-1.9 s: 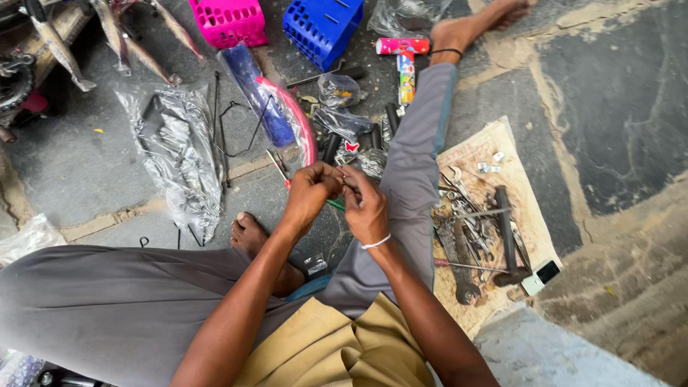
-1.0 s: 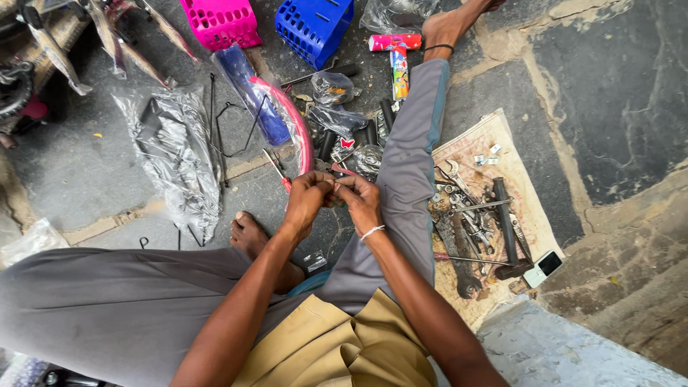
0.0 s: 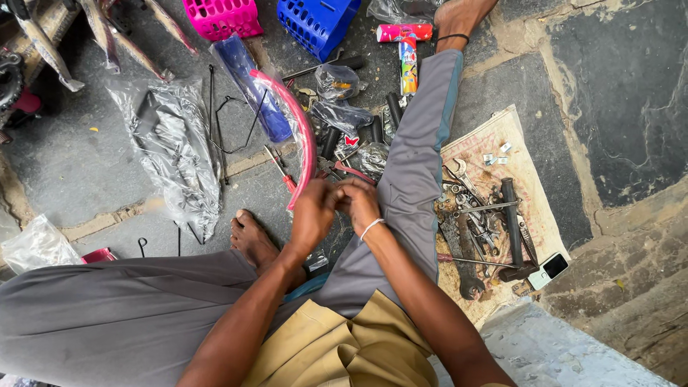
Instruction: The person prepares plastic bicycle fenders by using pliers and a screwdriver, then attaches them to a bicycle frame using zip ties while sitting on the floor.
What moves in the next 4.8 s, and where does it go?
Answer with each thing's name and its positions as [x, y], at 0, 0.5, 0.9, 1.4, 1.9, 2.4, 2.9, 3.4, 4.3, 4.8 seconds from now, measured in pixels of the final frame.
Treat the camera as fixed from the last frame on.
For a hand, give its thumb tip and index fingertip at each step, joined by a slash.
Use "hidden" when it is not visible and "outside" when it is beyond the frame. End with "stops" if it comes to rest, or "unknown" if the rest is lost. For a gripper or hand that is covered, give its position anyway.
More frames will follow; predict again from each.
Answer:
pink plastic fender: [302, 125] [293, 115] [293, 115] [293, 115] [293, 115] [293, 115] [293, 115] [293, 115] [279, 98] [281, 106]
red and white butterfly ornament: hidden hidden hidden hidden hidden hidden hidden hidden [368, 92] [321, 164]
small metal bolt with nut: hidden [330, 189] [336, 181] [338, 180] [341, 181] [342, 179] [339, 176] hidden hidden hidden
left hand: [338, 192]/[332, 190] [324, 183]/[329, 176] [330, 181]/[333, 174] [333, 182]/[337, 173] [335, 180]/[339, 174] [336, 181]/[340, 170] [335, 170]/[334, 173] [267, 163]/[266, 157] [284, 154]/[286, 146] [333, 179]/[325, 147]
right hand: [344, 187]/[339, 185] [337, 191]/[339, 185] [341, 185]/[344, 183] [339, 183]/[340, 179] [345, 186]/[347, 179] [347, 183]/[349, 180] [342, 181]/[344, 178] [399, 121]/[399, 119] [378, 97]/[372, 91] [335, 163]/[328, 168]

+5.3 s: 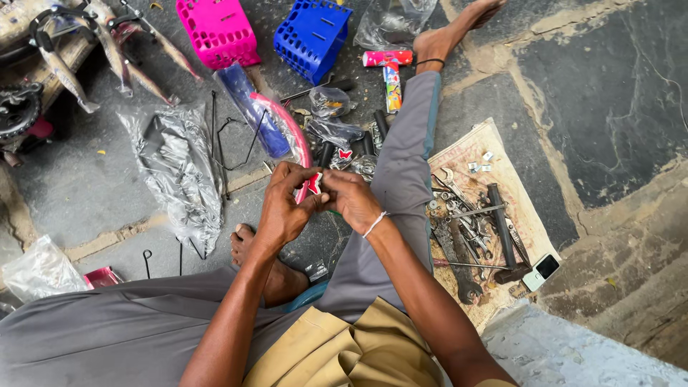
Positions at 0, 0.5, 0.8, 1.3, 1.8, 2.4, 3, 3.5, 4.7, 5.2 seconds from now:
pink plastic fender: [295, 133] [299, 141] [298, 140] [298, 131] [296, 137] [283, 124] [276, 91] [219, 99] [313, 64] [281, 56]
green-handled screwdriver: hidden hidden hidden hidden [318, 207] [313, 198] [312, 182] [305, 219] hidden hidden
red and white butterfly ornament: [314, 184] [314, 188] [313, 188] [310, 187] hidden hidden hidden hidden [338, 196] [335, 178]
left hand: [328, 198]/[319, 169] [328, 202]/[319, 172] [326, 202]/[319, 173] [320, 199]/[314, 172] [306, 210]/[292, 195] [287, 193]/[285, 185] [284, 172]/[278, 164] [259, 160]/[251, 148] [326, 199]/[323, 182] [328, 197]/[323, 181]
right hand: [326, 176]/[318, 173] [327, 179]/[315, 177] [328, 184]/[318, 174] [322, 183]/[312, 180] [328, 224]/[329, 226] [325, 208]/[325, 203] [312, 177]/[309, 193] [313, 214]/[326, 199] [352, 194]/[353, 181] [343, 180]/[349, 168]

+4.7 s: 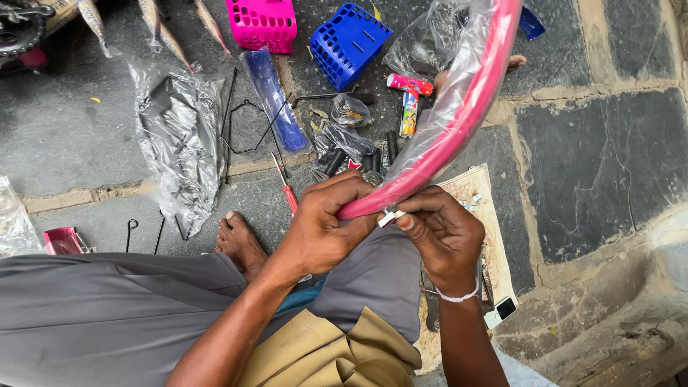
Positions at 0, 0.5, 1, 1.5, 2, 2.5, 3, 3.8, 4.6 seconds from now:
pink plastic fender: [468, 108] [431, 90] [486, 94] [469, 312] [393, 99] [216, 67] [328, 91] [361, 96] [360, 117]
black wire fender stay: [254, 125] [254, 125] [254, 125] [254, 125] [254, 125] [258, 128] [392, 155] [326, 202] [320, 216]
red and white butterfly ornament: [390, 217] [389, 199] [388, 216] [386, 233] hidden hidden hidden hidden hidden
left hand: [379, 218]/[382, 201] [377, 216]/[379, 200] [367, 222]/[380, 198] [358, 260]/[385, 222] [265, 187]/[262, 171] [217, 170]/[218, 167] [290, 196]/[294, 189] [311, 205]/[313, 202] [310, 211]/[308, 213]
right hand: [403, 218]/[404, 206] [397, 203]/[402, 192] [381, 192]/[391, 204] [392, 252]/[396, 232] [331, 165]/[322, 154] [267, 131]/[271, 138] [373, 172]/[374, 174] [349, 203]/[349, 203] [318, 235]/[315, 231]

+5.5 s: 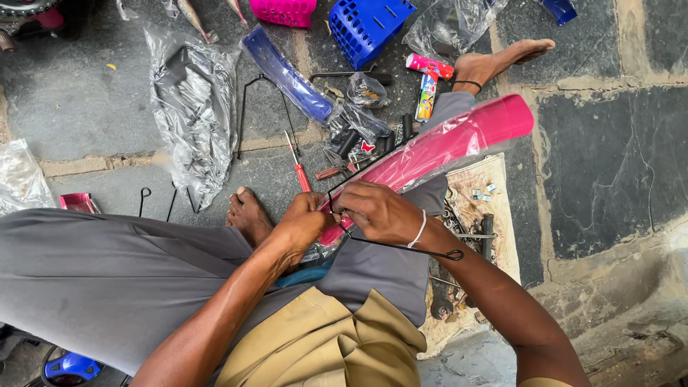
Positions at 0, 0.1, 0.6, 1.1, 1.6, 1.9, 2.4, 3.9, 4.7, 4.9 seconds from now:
pink plastic fender: [430, 154] [431, 156] [431, 156] [429, 155] [427, 150] [432, 156] [426, 153] [348, 66] [354, 74] [350, 66]
pink-handled pliers: hidden hidden hidden hidden hidden hidden hidden [361, 143] [343, 161] [339, 160]
black wire fender stay: [344, 224] [344, 224] [344, 228] [344, 226] [345, 226] [345, 225] [345, 225] [300, 155] [295, 160] [292, 156]
small metal bolt with nut: [331, 204] [333, 205] [341, 214] [340, 213] [339, 213] [339, 214] hidden hidden hidden hidden
left hand: [338, 218]/[337, 209] [340, 219]/[342, 212] [341, 221]/[345, 212] [340, 220]/[344, 210] [339, 219]/[341, 213] [339, 220]/[340, 213] [338, 219]/[337, 210] [298, 168]/[291, 156] [301, 173]/[295, 159] [298, 166]/[291, 154]
right hand: [353, 214]/[341, 209] [354, 216]/[342, 209] [354, 219]/[349, 208] [367, 216]/[355, 203] [360, 214]/[344, 205] [358, 219]/[346, 207] [357, 218]/[345, 208] [397, 156]/[391, 139] [375, 174]/[382, 162] [370, 174]/[369, 156]

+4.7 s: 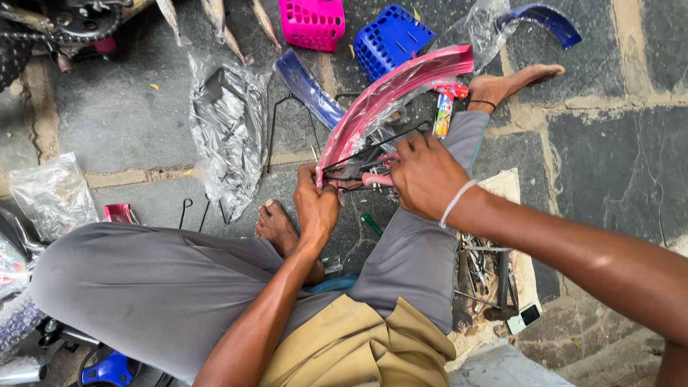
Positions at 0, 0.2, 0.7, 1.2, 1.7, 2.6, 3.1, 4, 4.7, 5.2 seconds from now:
pink plastic fender: [382, 91] [379, 85] [374, 81] [369, 82] [368, 82] [375, 86] [382, 83] [393, 91] [380, 89] [393, 99]
pink-handled pliers: [368, 172] [365, 171] [365, 159] [364, 158] [361, 162] [367, 165] [369, 176] [372, 169] [367, 166] [374, 172]
left hand: [331, 181]/[325, 169] [330, 175]/[323, 164] [327, 173]/[321, 164] [328, 176]/[320, 165] [328, 177]/[320, 166] [330, 176]/[323, 164] [329, 173]/[325, 160] [330, 169]/[326, 154] [332, 174]/[325, 163] [330, 174]/[328, 159]
right hand: [403, 180]/[409, 170] [399, 180]/[397, 164] [396, 161]/[391, 134] [400, 155]/[402, 130] [395, 162]/[396, 145] [398, 164]/[401, 150] [411, 191]/[418, 174] [399, 187]/[417, 185] [404, 167]/[400, 142] [400, 189]/[390, 176]

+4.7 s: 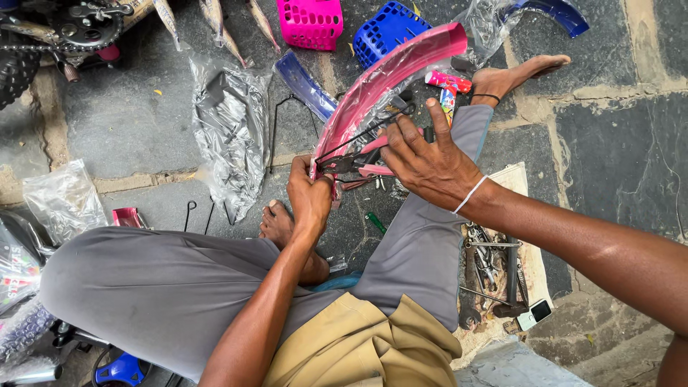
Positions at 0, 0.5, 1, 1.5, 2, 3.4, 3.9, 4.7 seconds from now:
pink plastic fender: [371, 84] [385, 93] [372, 84] [373, 87] [383, 87] [384, 88] [379, 87] [366, 85]
pink-handled pliers: [360, 161] [370, 168] [363, 161] [360, 162] [370, 172] [369, 168] [365, 170] [370, 158]
black wire fender stay: [332, 154] [344, 159] [332, 155] [330, 154] [343, 162] [339, 160] [336, 162] [337, 175]
left hand: [328, 171]/[321, 161] [326, 171]/[323, 156] [328, 174]/[322, 162] [328, 178]/[322, 166] [325, 173]/[321, 160] [327, 175]/[321, 162] [322, 173]/[319, 161] [307, 171]/[302, 157]
right hand: [397, 160]/[392, 136] [396, 183]/[386, 171] [399, 161]/[400, 143] [381, 173]/[391, 142] [405, 185]/[409, 179] [405, 173]/[409, 158] [405, 184]/[406, 167] [393, 172]/[420, 179]

